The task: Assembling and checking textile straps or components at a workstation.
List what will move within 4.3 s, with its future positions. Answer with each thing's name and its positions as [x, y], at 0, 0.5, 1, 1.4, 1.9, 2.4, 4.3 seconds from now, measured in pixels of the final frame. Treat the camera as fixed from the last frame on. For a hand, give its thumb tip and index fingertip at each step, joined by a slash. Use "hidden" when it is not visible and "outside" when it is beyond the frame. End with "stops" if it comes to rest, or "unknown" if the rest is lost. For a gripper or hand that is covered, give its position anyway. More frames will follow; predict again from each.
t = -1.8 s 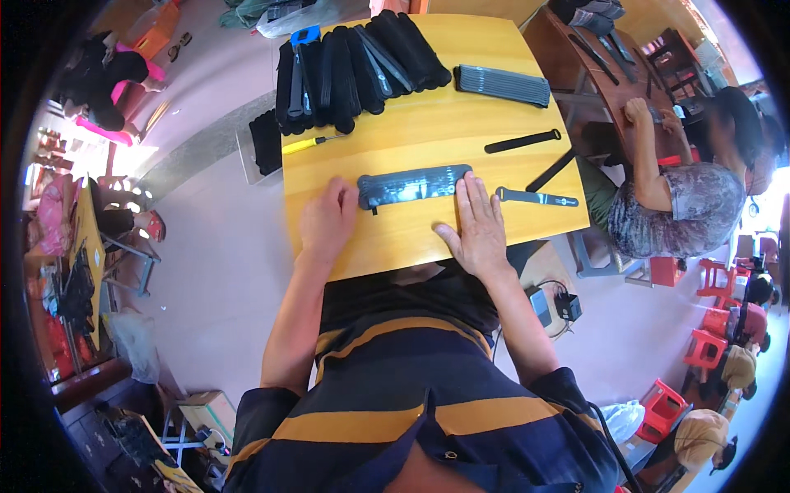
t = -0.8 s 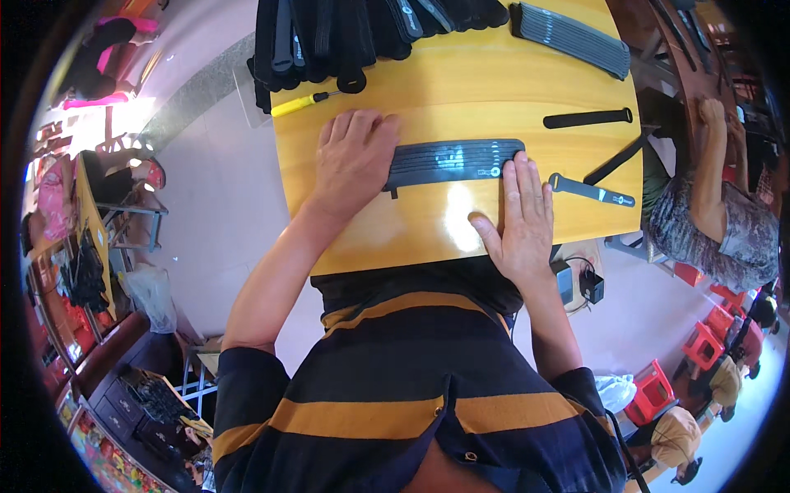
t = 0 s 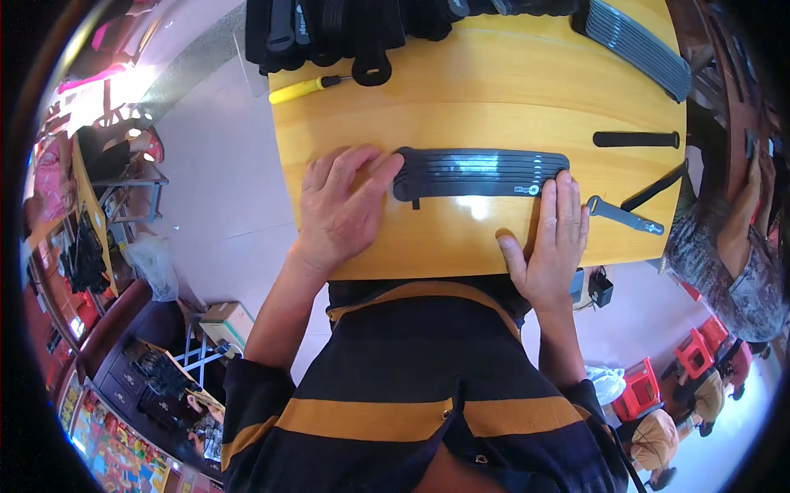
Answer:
dark hook-and-loop strap with logo: [626, 217] [626, 217] [626, 217] [626, 217] [626, 217] [630, 219] [522, 320]
left hand: [371, 187]/[396, 162] [371, 184]/[398, 159] [368, 177]/[394, 152] [370, 177]/[394, 152] [372, 175]/[397, 150] [359, 171]/[377, 150] [491, 327]/[499, 326]
right hand: [503, 233]/[552, 182] [502, 229]/[550, 179] [474, 215]/[512, 165] [473, 214]/[511, 166] [484, 217]/[513, 175] [565, 230]/[597, 207] [572, 350]/[538, 298]

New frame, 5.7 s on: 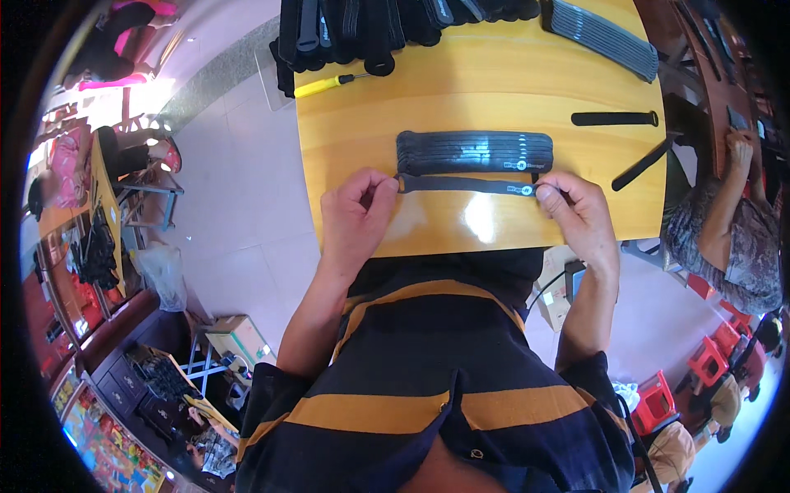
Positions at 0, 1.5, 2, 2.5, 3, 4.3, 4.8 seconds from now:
left hand: [389, 182]/[388, 192] [396, 174]/[391, 182] [395, 177]/[388, 185] [395, 177]/[388, 185] [397, 176]/[388, 184] [396, 170]/[384, 177] [448, 144]/[456, 137]
right hand: [535, 192]/[538, 194] [543, 172]/[546, 182] [542, 172]/[546, 182] [540, 168]/[547, 181] [542, 168]/[547, 179] [549, 169]/[568, 168] [467, 110]/[478, 80]

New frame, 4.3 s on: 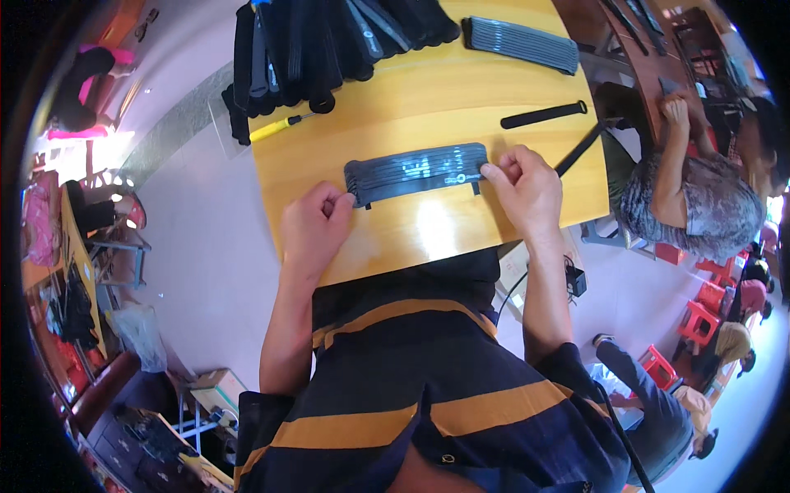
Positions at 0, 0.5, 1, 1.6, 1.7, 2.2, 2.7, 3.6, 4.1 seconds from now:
dark hook-and-loop strap with logo: [580, 148] [580, 148] [580, 148] [580, 148] [580, 148] [580, 148] [580, 148] [553, 204] [547, 239]
left hand: [348, 198]/[338, 206] [390, 165]/[396, 158] [392, 141]/[400, 121] [419, 151]/[416, 126] [407, 153]/[406, 126] [356, 152]/[354, 130] [341, 203]/[343, 179] [361, 244]/[358, 228] [358, 239]/[358, 225]
right hand: [488, 173]/[506, 168] [405, 133]/[411, 103] [407, 127]/[423, 99] [422, 132]/[443, 98] [423, 131]/[445, 97] [455, 139]/[477, 108] [513, 179]/[550, 161] [544, 220]/[542, 211] [589, 254]/[599, 249]

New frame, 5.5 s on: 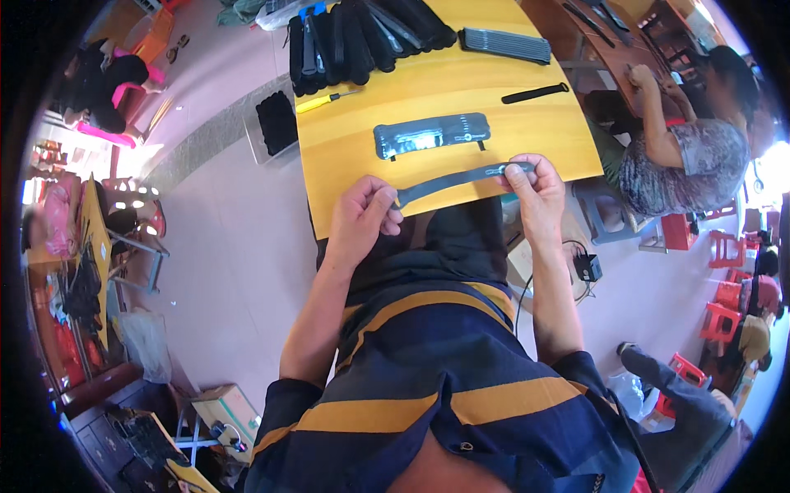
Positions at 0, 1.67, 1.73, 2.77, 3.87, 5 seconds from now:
dark hook-and-loop strap with logo: [459, 177] [436, 152] stops
left hand: [390, 191]/[394, 198] [377, 168]/[371, 161] [377, 167]/[371, 160] [378, 168]/[371, 158] [378, 167]/[372, 155] [423, 126]/[424, 111]
right hand: [509, 167]/[510, 162] [491, 150]/[492, 147] [491, 150]/[492, 147] [489, 148]/[492, 146] [488, 148]/[491, 145] [424, 123]/[422, 93]

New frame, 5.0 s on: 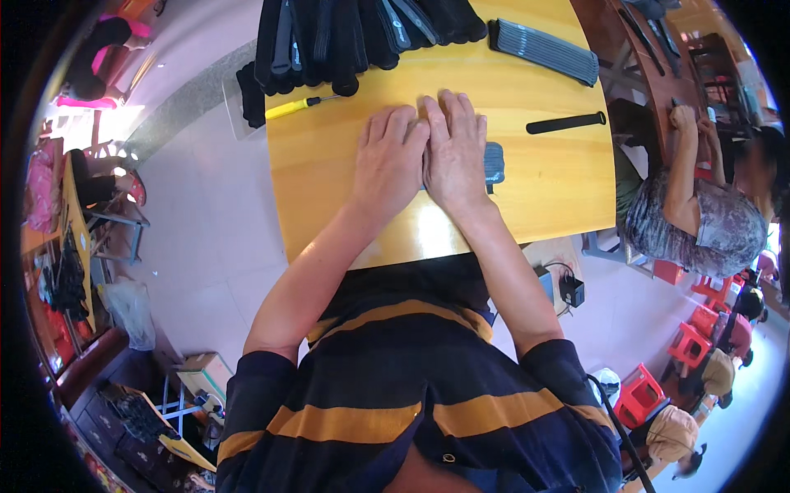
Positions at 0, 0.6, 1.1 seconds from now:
left hand: [423, 145]/[427, 127] [399, 147]/[389, 120] [376, 153]/[367, 123]
right hand: [426, 138]/[428, 100] [468, 138]/[486, 110] [480, 139]/[498, 109]

